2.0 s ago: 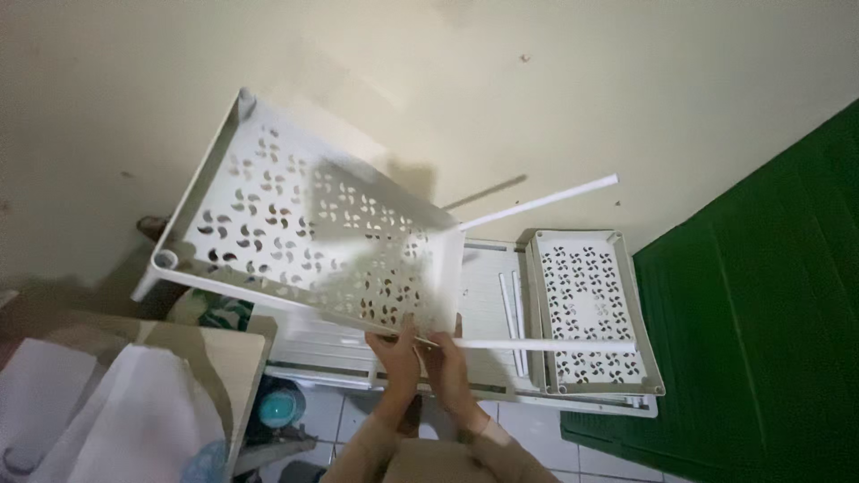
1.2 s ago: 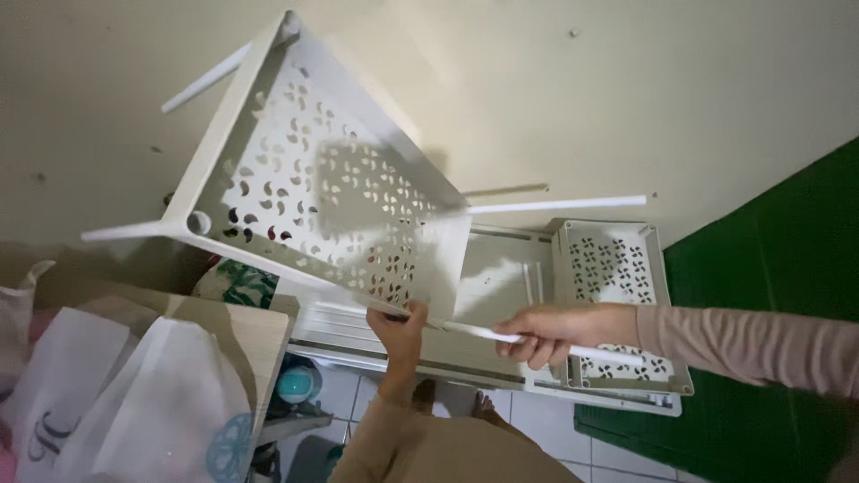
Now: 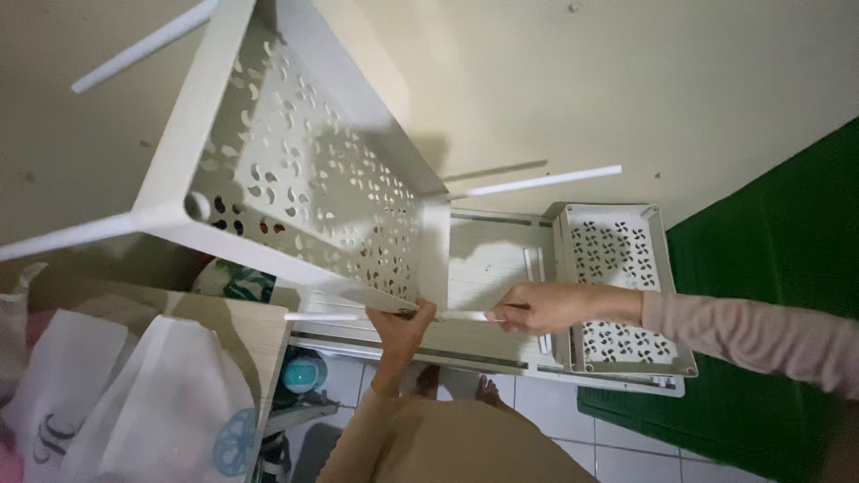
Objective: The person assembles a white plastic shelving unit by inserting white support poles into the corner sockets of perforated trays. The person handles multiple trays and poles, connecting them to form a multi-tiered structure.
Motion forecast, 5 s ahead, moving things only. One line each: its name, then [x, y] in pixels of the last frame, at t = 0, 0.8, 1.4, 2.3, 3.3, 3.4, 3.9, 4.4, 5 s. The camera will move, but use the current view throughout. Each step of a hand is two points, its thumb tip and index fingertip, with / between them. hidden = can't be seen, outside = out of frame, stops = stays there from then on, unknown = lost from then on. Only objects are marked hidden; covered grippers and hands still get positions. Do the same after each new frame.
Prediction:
white perforated plastic tray: [322, 174] [261, 190] [254, 195] [249, 214] [247, 228] [247, 225] [260, 209] [285, 223] [293, 216]
white support pole: [537, 318] [544, 302] [539, 298] [527, 285] [541, 290] [543, 288] [536, 300] stops
white support pole: [534, 182] [514, 158] [502, 160] [477, 179] [470, 186] [473, 185] [491, 210] [514, 246] [529, 253]
white support pole: [60, 239] [24, 294] [24, 297] hidden hidden hidden [34, 280] [36, 245] [28, 234]
white support pole: [141, 48] [73, 83] [61, 81] hidden [79, 105] [78, 104] [109, 77] [171, 67] [175, 45]
white support pole: [322, 317] [324, 315] [319, 320] [310, 341] [303, 347] [304, 345] [308, 337] hidden hidden
left hand: [428, 300]/[417, 294] [417, 299]/[400, 298] [412, 297]/[393, 291] [396, 317]/[376, 311] [388, 325]/[355, 314] [390, 326]/[360, 313] [398, 328]/[381, 321] [395, 354]/[358, 329] [396, 355]/[367, 330]
right hand: [492, 316]/[503, 331] [508, 316]/[506, 294] [532, 314]/[541, 294] [540, 306]/[533, 311] [526, 300]/[538, 294] [525, 296]/[538, 289] [487, 188]/[495, 195] [498, 250]/[501, 250] [501, 249]/[520, 269]

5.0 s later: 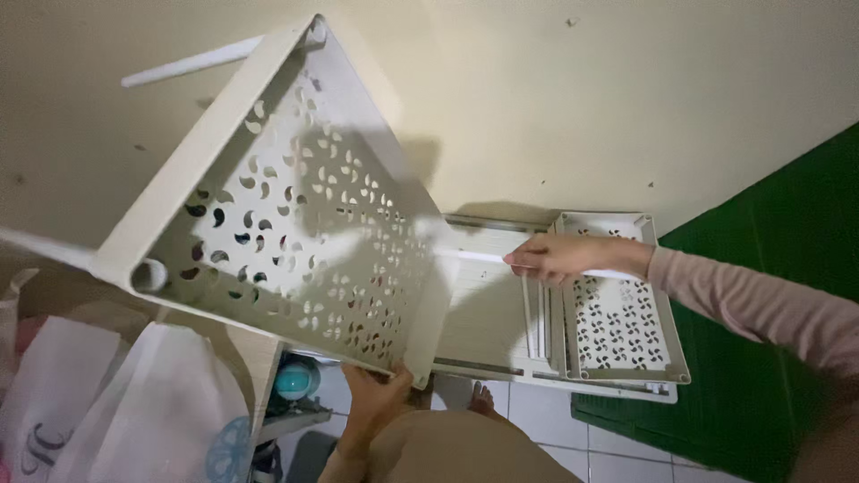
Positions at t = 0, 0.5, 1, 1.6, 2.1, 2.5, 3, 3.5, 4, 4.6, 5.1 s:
white perforated plastic tray: [302, 228] [301, 228] [293, 237] [273, 219] [287, 214] [305, 215] [262, 218] [260, 224] [250, 223] [283, 228] [347, 268]
white support pole: [537, 264] [542, 275] [540, 260] [548, 239] [552, 242] [549, 259] [573, 224] [526, 303] [537, 311] hidden hidden
white support pole: [43, 247] [40, 264] [39, 249] [65, 239] [68, 223] [89, 205] [86, 219] [82, 234] [79, 248] [325, 273] [512, 293]
white support pole: [191, 63] [191, 58] [184, 96] hidden hidden hidden hidden hidden hidden hidden [289, 186]
white support pole: hidden hidden [307, 363] [307, 352] [313, 352] [316, 354] [311, 369] hidden hidden hidden [403, 410]
left hand: [404, 368]/[374, 342] [403, 381]/[379, 347] [397, 372]/[367, 347] [385, 356]/[360, 335] [392, 348]/[360, 328] [401, 356]/[377, 333] [368, 348]/[340, 326] [356, 347]/[323, 324] [354, 339]/[333, 320] [345, 341]/[340, 309] [296, 346]/[321, 297]
right hand: [509, 261]/[528, 280] [501, 272]/[516, 287] [507, 270]/[510, 255] [534, 246]/[524, 236] [539, 249]/[534, 231] [539, 260]/[550, 282] [579, 240]/[576, 237] [518, 310]/[519, 301] [524, 316]/[534, 304] [498, 293]/[513, 271] [500, 272]/[489, 313]

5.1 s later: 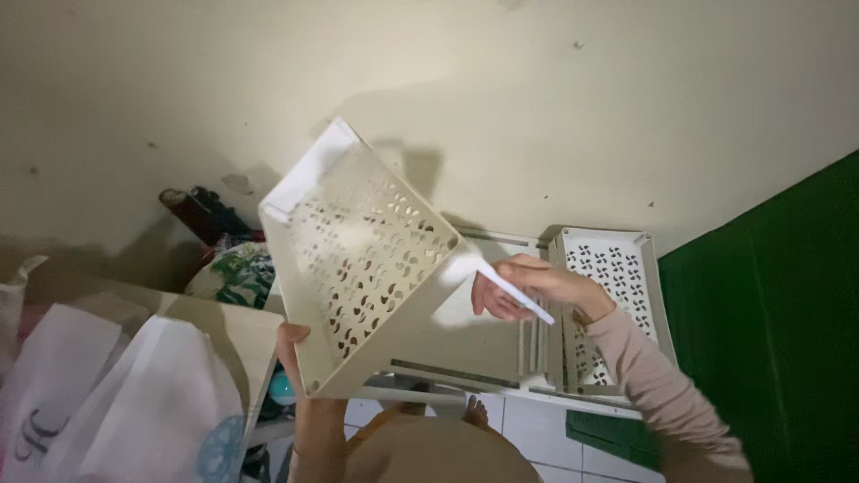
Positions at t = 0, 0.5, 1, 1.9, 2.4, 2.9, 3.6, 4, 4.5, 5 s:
white perforated plastic tray: [356, 258] [363, 313] [378, 293] [381, 277] [382, 284] [388, 284] [381, 282] [356, 280] [335, 281] [348, 286]
white support pole: [513, 290] [492, 321] [493, 320] [491, 344] [496, 329] [503, 331] [499, 311] [532, 296] [520, 304] [524, 322]
white support pole: [306, 174] [436, 229] [454, 207] [477, 194] [473, 195] [478, 201] [465, 196] [450, 186] [437, 175] [451, 182]
white support pole: [403, 396] [426, 444] [453, 428] [447, 432] [461, 430] [466, 431] [471, 420] [461, 409] [434, 408] [449, 418]
white support pole: hidden [430, 316] [446, 285] [454, 271] [458, 274] [461, 278] [449, 276] [438, 268] [438, 257] [453, 259]
left hand: [304, 328]/[328, 284] [294, 357]/[285, 353] [395, 335]/[368, 284] [391, 349]/[378, 307] [401, 343]/[381, 301] [404, 347]/[382, 303] [396, 337]/[374, 299] [374, 324]/[347, 296] [338, 338]/[303, 307] [348, 351]/[319, 325]
right hand: [507, 266]/[492, 306] [451, 302]/[460, 325] [434, 312]/[436, 306] [429, 304]/[437, 355] [433, 332]/[445, 323] [432, 324]/[456, 339] [422, 316]/[427, 304] [496, 256]/[486, 271] [515, 278]/[514, 277] [520, 302]/[522, 297]

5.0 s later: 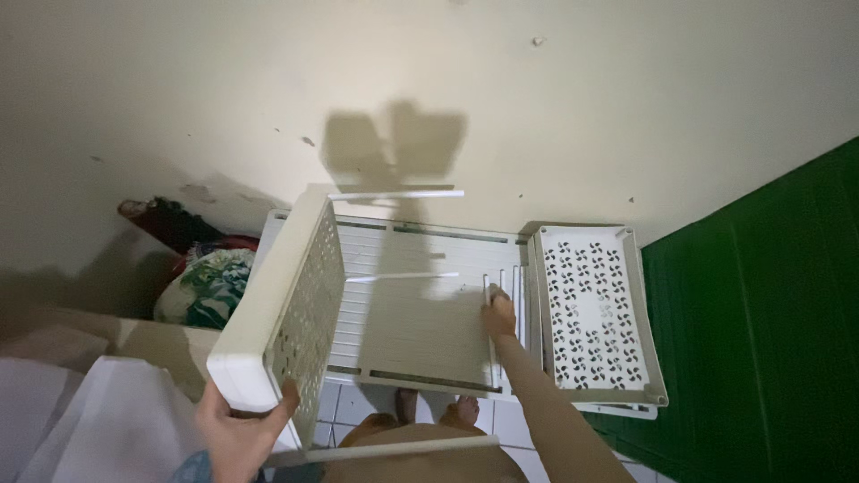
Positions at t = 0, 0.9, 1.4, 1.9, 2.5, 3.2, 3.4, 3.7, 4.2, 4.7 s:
white perforated plastic tray: [289, 315] [314, 303] [328, 296] [326, 258] [316, 263] [312, 262] [314, 272] [307, 275] [281, 283] [253, 282]
white support pole: [489, 326] [466, 357] [466, 357] [466, 357] [466, 357] [466, 357] [466, 357] hidden hidden hidden
white support pole: [396, 195] [436, 186] [447, 175] [481, 270] [444, 360] [444, 348] [445, 347] [451, 352] [492, 330] [500, 332]
white support pole: [403, 448] [409, 461] [389, 434] [407, 309] [380, 345] [381, 314] [386, 319] [387, 311] [377, 307] [376, 287]
white support pole: [403, 276] [419, 264] [436, 227] [454, 142] [454, 214] [441, 192] [439, 197] [440, 187] [403, 174] [373, 168]
left hand: [291, 387]/[258, 361] [318, 415]/[289, 393] [323, 436]/[310, 409] [279, 329]/[276, 287] [304, 273]/[310, 289] [304, 287]/[300, 319] [306, 292]/[304, 319] [300, 297]/[303, 320] [256, 294]/[251, 304] [199, 308]/[215, 323]
right hand: [487, 303]/[489, 298] [499, 164]/[504, 153] [429, 161]/[462, 187] [422, 275]/[444, 276] [373, 312]/[423, 354] [382, 323]/[409, 366] [376, 340]/[401, 359] [363, 381]/[378, 351] [421, 339]/[440, 324] [493, 308]/[489, 305]

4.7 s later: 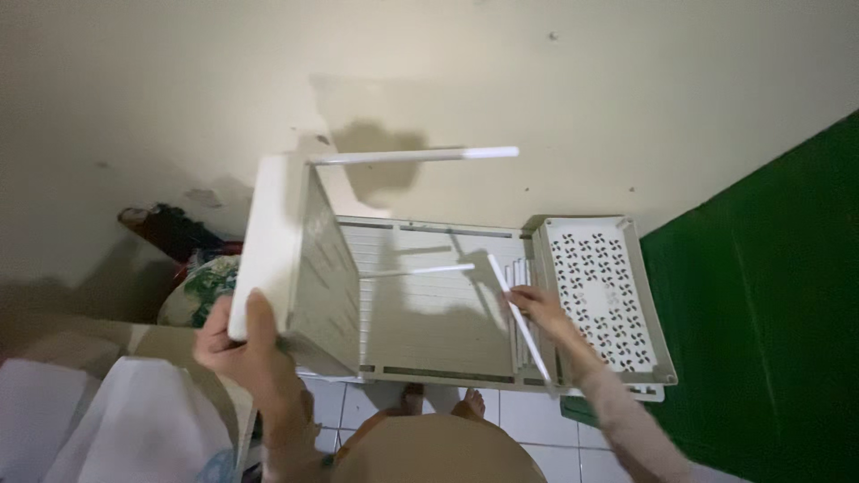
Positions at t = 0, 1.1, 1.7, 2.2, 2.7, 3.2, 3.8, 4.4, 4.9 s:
white perforated plastic tray: [302, 268] [314, 286] [361, 306] [362, 350] [372, 341] [381, 362] [365, 358] [335, 368] [338, 352]
white support pole: [521, 319] [517, 300] [500, 343] [500, 343] [500, 343] [500, 343] [500, 343] [500, 343] hidden
white support pole: [419, 271] [436, 278] [457, 300] hidden hidden hidden hidden hidden [443, 237]
white support pole: [413, 156] [431, 181] [510, 244] [508, 297] [523, 304] [512, 279] [513, 270] [512, 260] [519, 265]
left hand: [253, 295]/[268, 309] [270, 321]/[279, 334] [334, 363]/[333, 375] [362, 270]/[368, 288] [393, 274]/[391, 281] [378, 266]/[379, 281] [358, 272]/[364, 282] [331, 277]/[334, 285] [314, 295]/[309, 287]
right hand: [513, 297]/[507, 295] [505, 277]/[510, 269] [448, 214]/[446, 250] [434, 278]/[457, 304] [429, 288]/[453, 309] [425, 291]/[454, 275] [457, 288]/[469, 265] [482, 274]/[509, 261] [518, 262]/[507, 264]

